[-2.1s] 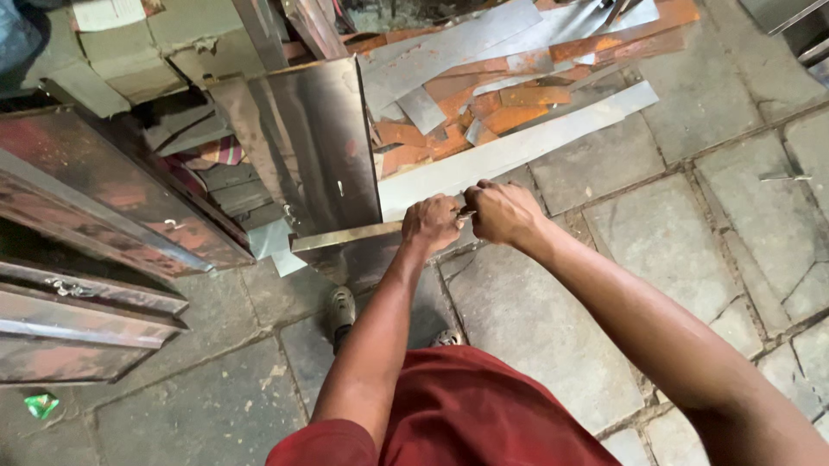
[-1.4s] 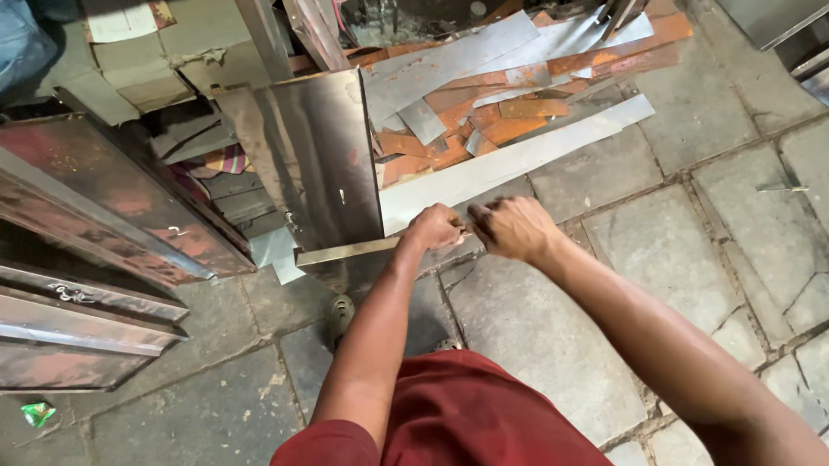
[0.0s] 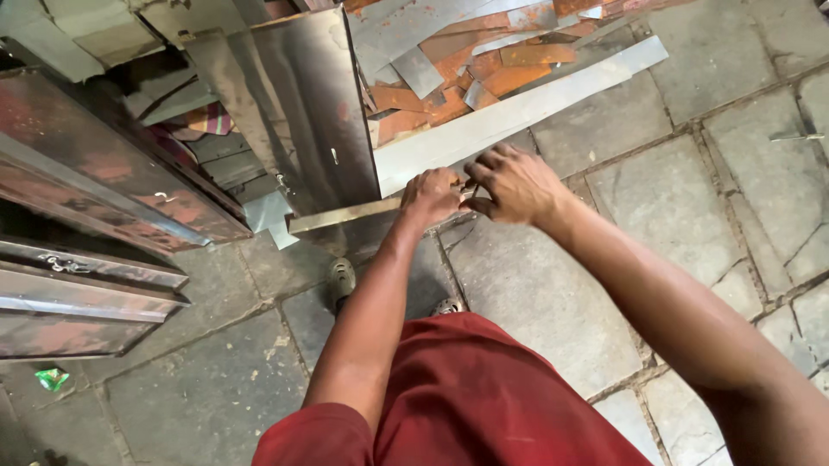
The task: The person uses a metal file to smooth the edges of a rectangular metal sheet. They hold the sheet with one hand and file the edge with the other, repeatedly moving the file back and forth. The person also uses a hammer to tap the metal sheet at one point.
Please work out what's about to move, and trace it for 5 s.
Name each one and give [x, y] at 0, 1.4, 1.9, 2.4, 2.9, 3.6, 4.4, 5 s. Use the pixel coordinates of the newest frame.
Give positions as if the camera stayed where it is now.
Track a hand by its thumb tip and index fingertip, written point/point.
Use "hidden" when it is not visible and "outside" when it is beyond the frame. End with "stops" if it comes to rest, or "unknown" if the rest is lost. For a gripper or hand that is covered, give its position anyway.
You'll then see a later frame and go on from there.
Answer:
left hand: [461, 198]/[463, 180] [482, 192]/[463, 183] [476, 195]/[462, 183] [470, 196]/[461, 176] [472, 192]/[477, 180] [475, 195]/[461, 179] [464, 195]/[454, 187] [461, 201]/[455, 185]
right hand: [460, 211]/[467, 165] [481, 179]/[488, 160] [478, 198]/[466, 183] [475, 205]/[456, 180] [486, 195]/[462, 184] [478, 200]/[462, 181] [465, 191]/[481, 165] [466, 200]/[450, 191]

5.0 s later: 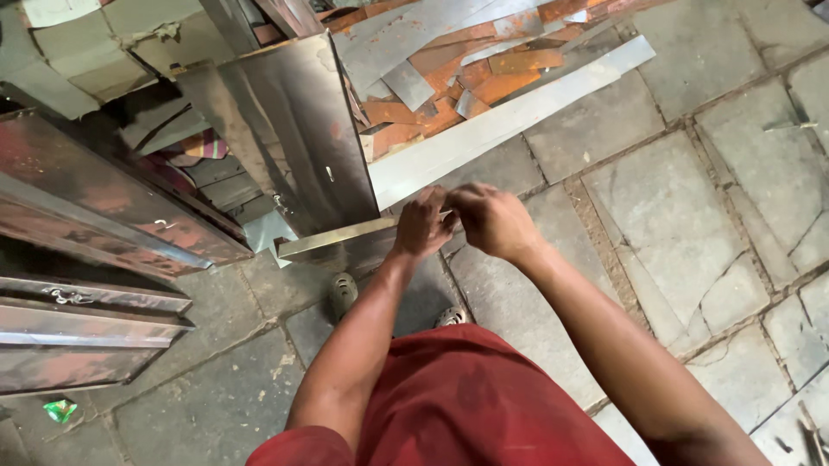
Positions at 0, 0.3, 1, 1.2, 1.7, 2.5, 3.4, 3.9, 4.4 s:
rectangular metal sheet panel with folded edges: [361, 243] [359, 241] [359, 241] [357, 241] [357, 242] [347, 278] [363, 295] [318, 243] [659, 164]
small T-handle metal hand tool: [449, 208] [449, 205] [450, 201] [455, 201] [449, 188] [512, 182] [514, 234] [517, 229] [508, 231]
left hand: [457, 211]/[450, 195] [456, 198]/[449, 191] [453, 214]/[447, 198] [454, 205]/[449, 200] [452, 203]/[449, 192] [443, 253]/[433, 248] [593, 343]/[567, 295] [499, 241]/[469, 203] [701, 209]/[678, 112]
right hand: [462, 211]/[445, 202] [461, 203]/[466, 171] [466, 220]/[443, 206] [462, 205]/[459, 169] [469, 208]/[449, 195] [502, 180]/[501, 182] [472, 251]/[465, 255] [520, 218]/[513, 218] [406, 168]/[409, 161]

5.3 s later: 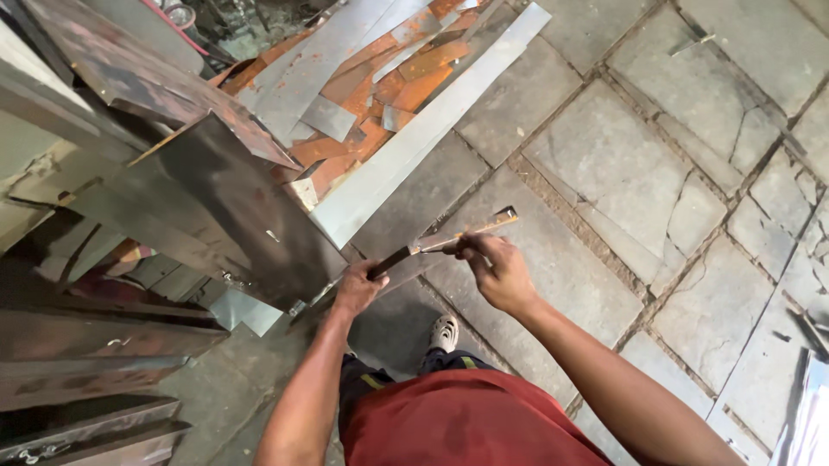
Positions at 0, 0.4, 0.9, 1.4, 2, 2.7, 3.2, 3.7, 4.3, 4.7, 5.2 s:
rectangular metal sheet panel with folded edges: [404, 263] [402, 274] [371, 300] [384, 302] [371, 304] [367, 297] [362, 300] [371, 297] stops
small T-handle metal hand tool: [443, 249] [438, 256] [429, 257] [443, 269] [442, 257] [399, 266] [396, 259] [384, 264] [381, 263] [391, 254] [397, 247]
left hand: [393, 273]/[390, 261] [398, 281]/[392, 266] [429, 266]/[414, 252] [432, 274]/[429, 274] [437, 265]/[421, 258] [406, 244]/[395, 244] [399, 245]/[388, 251] [382, 259]/[365, 260] [381, 248]/[366, 257] [388, 242]/[369, 252] [390, 237]/[370, 247]
right hand: [469, 250]/[462, 240] [459, 255]/[452, 247] [430, 256]/[428, 260] [457, 279]/[435, 247] [427, 242]/[466, 262] [394, 262]/[388, 236] [422, 271]/[391, 237] [371, 249]/[371, 222] [378, 248]/[373, 223] [381, 244]/[386, 230] [383, 237]/[396, 227]

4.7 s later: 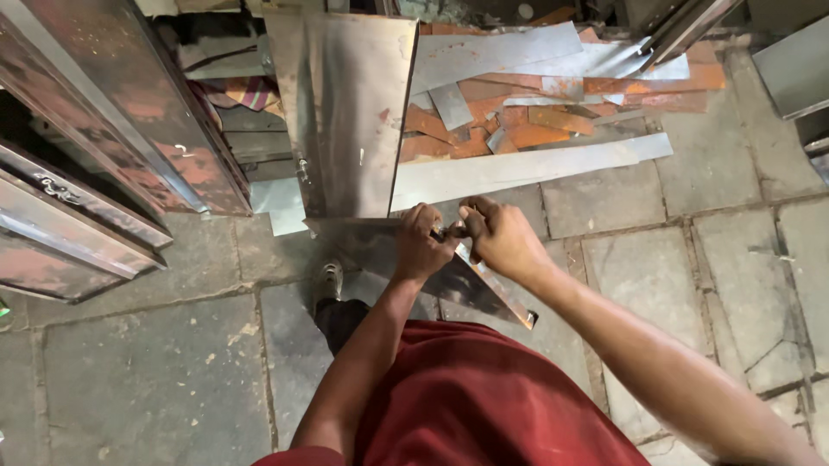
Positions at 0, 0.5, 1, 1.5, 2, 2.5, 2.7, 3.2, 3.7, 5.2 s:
rectangular metal sheet panel with folded edges: [412, 256] [411, 256] [412, 257] [411, 252] [415, 257] [422, 265] [428, 267] [440, 272] stops
small T-handle metal hand tool: [461, 232] [471, 230] [462, 227] [459, 221] [481, 226] [503, 252] [516, 255] [530, 271] stops
left hand: [458, 224]/[438, 221] [461, 222]/[441, 218] [452, 223]/[436, 217] [442, 217]/[423, 214] [460, 222]/[442, 218] [489, 240]/[466, 238] [503, 250]/[480, 247] [515, 261]/[492, 259] stops
right hand: [463, 217]/[468, 212] [469, 212]/[478, 214] [455, 209]/[467, 212] [458, 223]/[465, 197] [495, 254]/[491, 224] [528, 276]/[518, 247] [512, 254]/[519, 243] [545, 250]/[543, 251] [534, 255]/[535, 255] [536, 256]/[536, 266]

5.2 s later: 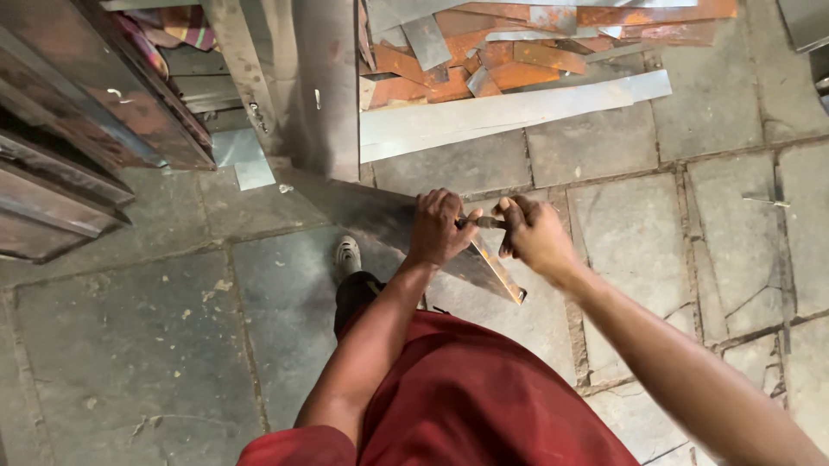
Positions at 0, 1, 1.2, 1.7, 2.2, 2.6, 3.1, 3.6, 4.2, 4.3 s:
rectangular metal sheet panel with folded edges: [402, 224] [398, 222] [394, 214] [393, 211] [393, 209] [386, 209] [380, 210] [377, 206] [368, 203] [367, 200]
small T-handle metal hand tool: [492, 223] [485, 222] [482, 202] [484, 204] [482, 197] [475, 197] [467, 207] [442, 198] [425, 192] [417, 187]
left hand: [480, 213]/[459, 212] [473, 207]/[453, 209] [469, 201]/[449, 202] [469, 201]/[448, 202] [467, 192]/[445, 195] [455, 191]/[435, 192] [450, 199]/[428, 200] [436, 211]/[441, 186] [423, 206]/[416, 187] [423, 206]/[419, 190]
right hand: [501, 209]/[504, 219] [493, 198]/[493, 198] [503, 238]/[500, 191] [494, 220]/[492, 186] [483, 194]/[488, 165] [485, 224]/[493, 188] [485, 221]/[478, 175] [450, 209]/[436, 204] [427, 197]/[422, 160] [428, 205]/[411, 181]

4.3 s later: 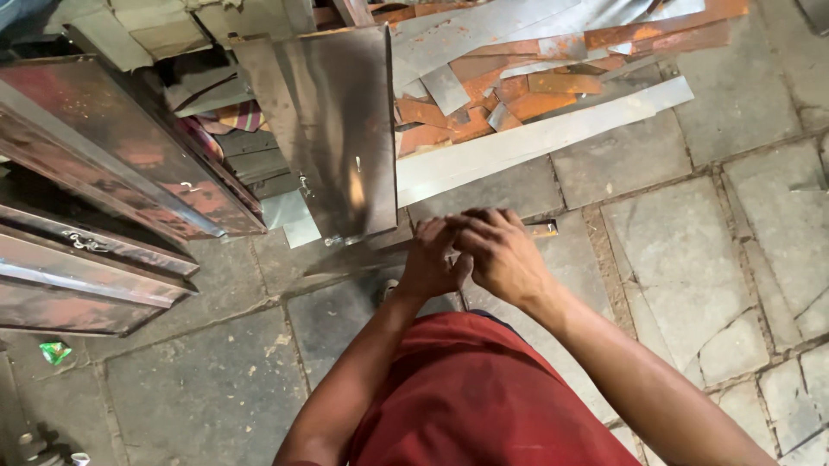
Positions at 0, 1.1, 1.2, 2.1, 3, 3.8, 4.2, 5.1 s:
small T-handle metal hand tool: [462, 236] [458, 223] [460, 225] [463, 219] [454, 224] [453, 234] [447, 234] [450, 226]
left hand: [468, 250]/[462, 236] [457, 231]/[449, 220] [459, 236]/[451, 222] [453, 231]/[454, 216] [445, 236]/[437, 228] [445, 239]/[437, 233] [441, 245]/[437, 235] [441, 240]/[436, 224]
right hand: [475, 252]/[457, 231] [473, 228]/[458, 216] [474, 222]/[457, 221] [481, 231]/[458, 220] [461, 220]/[459, 201] [463, 233]/[450, 212] [454, 238]/[443, 232] [458, 242]/[437, 231]

